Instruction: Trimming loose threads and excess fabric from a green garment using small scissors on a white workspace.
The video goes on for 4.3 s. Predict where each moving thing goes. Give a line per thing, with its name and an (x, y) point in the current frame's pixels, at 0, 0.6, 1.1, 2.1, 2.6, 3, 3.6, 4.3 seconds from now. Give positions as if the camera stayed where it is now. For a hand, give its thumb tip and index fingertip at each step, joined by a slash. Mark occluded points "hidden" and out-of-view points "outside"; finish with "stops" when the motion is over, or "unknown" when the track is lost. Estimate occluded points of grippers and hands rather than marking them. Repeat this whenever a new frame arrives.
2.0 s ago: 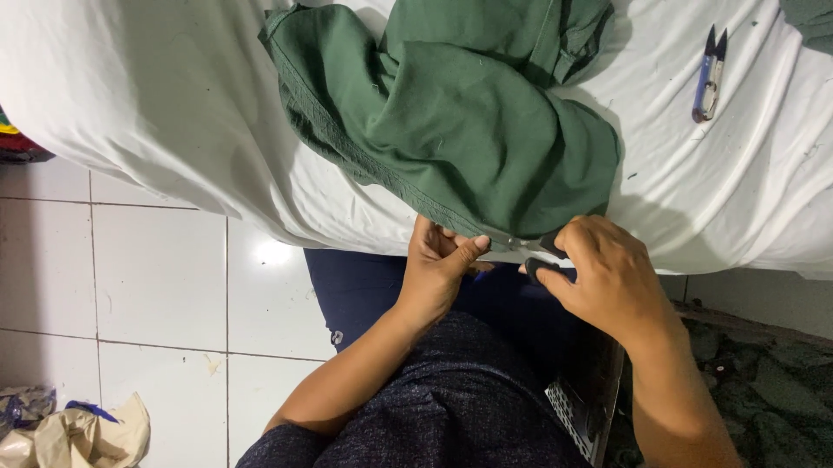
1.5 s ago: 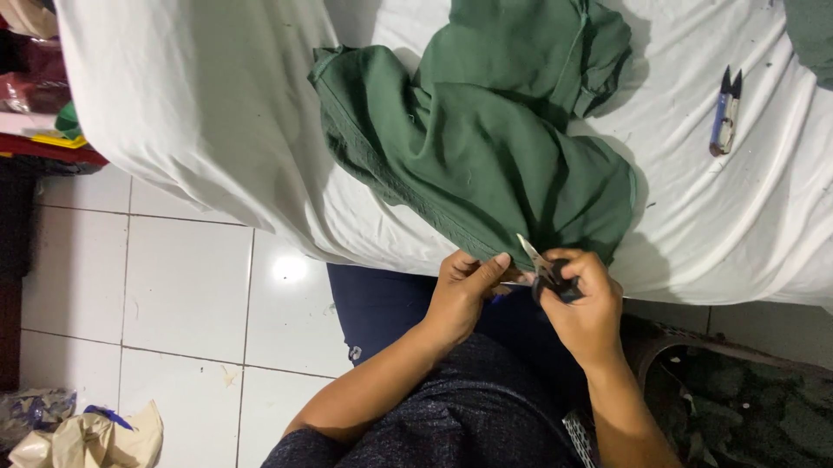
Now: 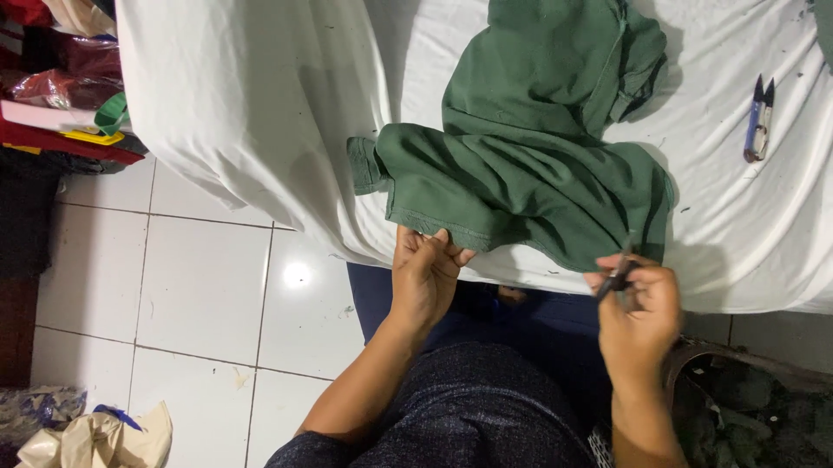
green garment: (527, 149) (528, 145) (530, 156) (512, 147) (498, 134) (583, 44) (547, 105) (534, 104)
black-handled scissors: (621, 270) (561, 248) (639, 267) (546, 281) (621, 23) outside (659, 231) (630, 232)
left hand: (445, 237)/(423, 236) (401, 216)/(389, 199) (340, 221)/(297, 194) (484, 263)/(485, 247) (478, 285)/(454, 232) (383, 110)/(377, 89) (415, 191)/(424, 160) (438, 195)/(444, 193)
right hand: (589, 277)/(625, 277) (544, 254)/(570, 264) (609, 258)/(659, 268) (519, 289)/(544, 270) (582, 59)/(644, 42) outside (631, 231)/(671, 231) (608, 223)/(660, 217)

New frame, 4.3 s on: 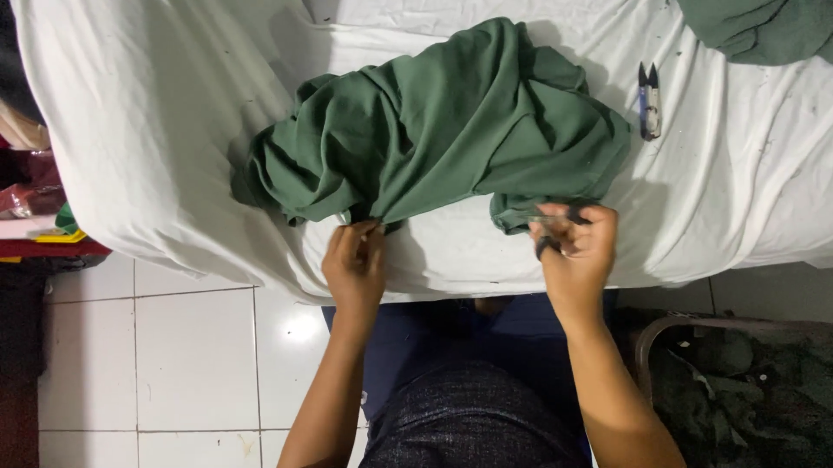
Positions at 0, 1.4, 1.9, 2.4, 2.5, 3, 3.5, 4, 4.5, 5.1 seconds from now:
green garment: (436, 133) (422, 141) (419, 143) (423, 144) (423, 147) (425, 142) (425, 139) (424, 141) (418, 143) (426, 132)
black-handled scissors: (553, 227) (528, 240) (526, 261) (511, 264) (511, 260) (515, 258) (529, 257) (521, 254) (533, 237) (554, 197)
left hand: (373, 230)/(377, 226) (452, 236)/(448, 231) (459, 240)/(454, 232) (461, 245)/(458, 233) (461, 244)/(458, 234) (463, 246)/(458, 237) (458, 240)/(455, 231) (457, 252)/(462, 250) (439, 249)/(418, 229) (481, 224)/(485, 213)
right hand: (534, 223)/(574, 209) (491, 255)/(538, 210) (508, 277)/(544, 267) (516, 278)/(534, 270) (517, 277)/(539, 271) (512, 260)/(544, 260) (510, 268)/(547, 267) (473, 243)/(520, 233) (491, 238)/(527, 217) (502, 210)/(535, 183)

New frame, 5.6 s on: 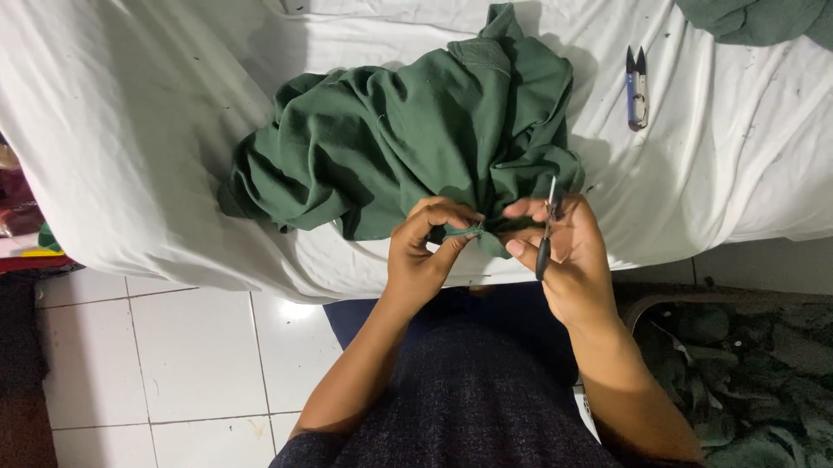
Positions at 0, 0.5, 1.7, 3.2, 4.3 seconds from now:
black-handled scissors: (549, 224) (529, 255) (511, 259) (501, 232) (476, 285)
left hand: (479, 229)/(471, 225) (464, 232)/(459, 236) (469, 238)/(463, 240) (475, 225)/(475, 223) (463, 224)/(458, 216)
right hand: (507, 240)/(541, 212) (524, 269)/(552, 259) (512, 262)/(533, 264) (486, 245)/(519, 222) (475, 281)/(479, 271)

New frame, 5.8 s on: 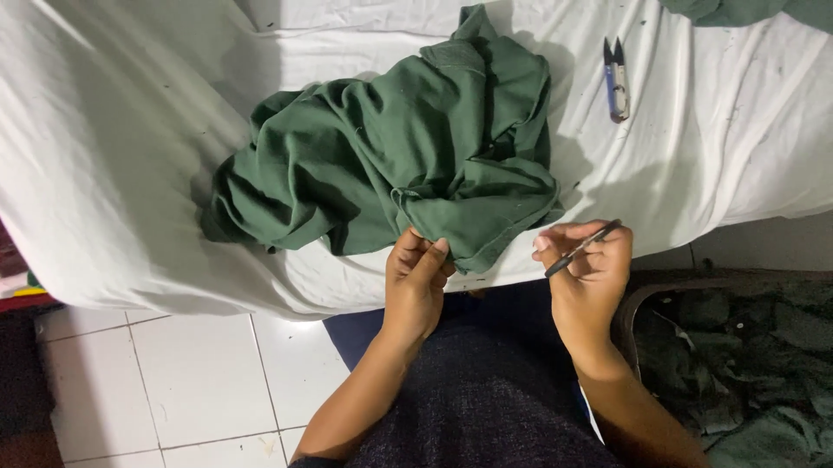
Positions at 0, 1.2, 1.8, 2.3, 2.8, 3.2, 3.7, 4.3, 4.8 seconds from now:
black-handled scissors: (582, 247) (609, 242) (574, 226) (538, 258) (550, 234) (587, 233) (572, 249) (579, 256) (588, 219)
left hand: (443, 241)/(443, 242) (421, 236)/(424, 207) (426, 241)/(429, 211) (436, 234)/(439, 200) (432, 249)/(435, 219) (432, 244)/(436, 218) (466, 254)/(476, 237) (482, 221)/(467, 230) (461, 217)/(446, 221)
right hand: (539, 237)/(577, 234) (548, 248)/(580, 233) (526, 224)/(565, 212) (491, 252)/(536, 246) (505, 230)/(541, 218) (547, 223)/(583, 219) (526, 239)/(567, 234) (516, 285)/(570, 233) (540, 223)/(572, 212)

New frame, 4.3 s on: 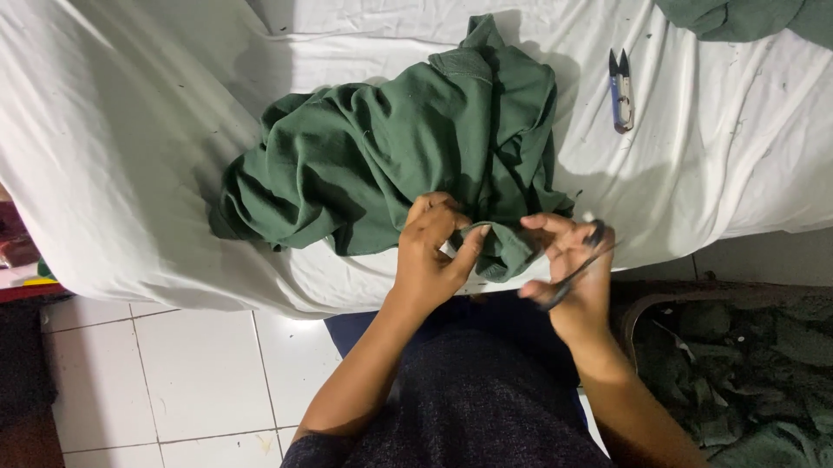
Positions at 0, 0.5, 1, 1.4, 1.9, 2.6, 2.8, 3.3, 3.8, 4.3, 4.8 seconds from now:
black-handled scissors: (579, 264) (589, 227) (584, 231) (525, 251) (569, 262) (529, 254) (547, 259) (677, 239) (728, 211) (590, 246) (502, 290)
left hand: (484, 226)/(469, 234) (463, 221)/(448, 226) (419, 238)/(421, 245) (475, 244)/(480, 248) (377, 229)/(421, 233) (365, 246)/(394, 235) (383, 256)/(389, 222) (440, 270)/(423, 259) (345, 192)/(303, 142) (339, 224)/(317, 194) (453, 288)/(459, 255)
right hand: (516, 291)/(571, 241) (541, 230)/(574, 220) (535, 231)/(572, 222) (483, 254)/(513, 233) (526, 267)/(530, 257) (485, 278)/(515, 265) (504, 270)/(537, 260) (623, 251)/(652, 249) (652, 218)/(696, 202) (553, 256)/(578, 250) (462, 305)/(489, 288)

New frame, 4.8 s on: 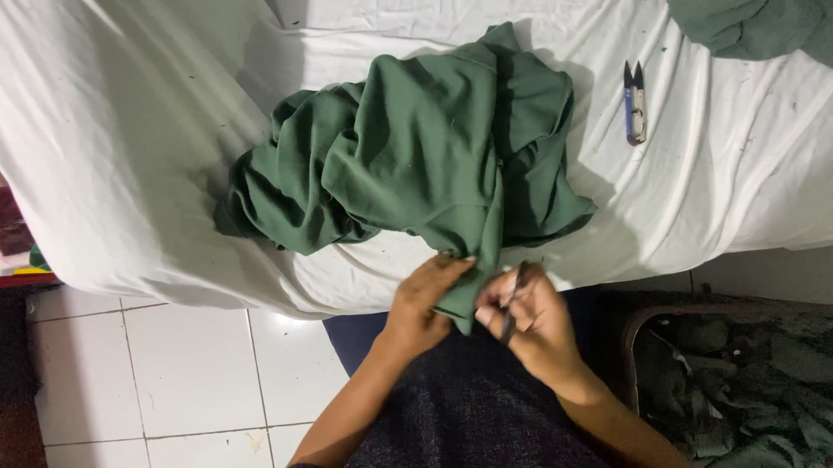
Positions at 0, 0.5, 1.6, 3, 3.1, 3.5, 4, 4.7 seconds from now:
green garment: (416, 153) (398, 155) (418, 162) (412, 164) (412, 167) (408, 163) (409, 176) (435, 202)
black-handled scissors: (514, 296) (597, 183) (496, 153) (499, 200) (499, 202) (521, 176) (541, 163) (596, 178)
left hand: (465, 292)/(473, 260) (314, 252)/(320, 242) (419, 348)/(435, 346) (285, 253)/(249, 236) (321, 254)/(311, 239) (429, 220)/(424, 218) (342, 254)/(340, 254) (329, 238)/(320, 218)
right hand: (473, 310)/(501, 293) (591, 177)/(613, 170) (469, 163)/(500, 158) (475, 208)/(504, 201) (470, 207)/(501, 200) (500, 186)/(532, 165) (525, 173)/(551, 149) (559, 181)/(602, 152)

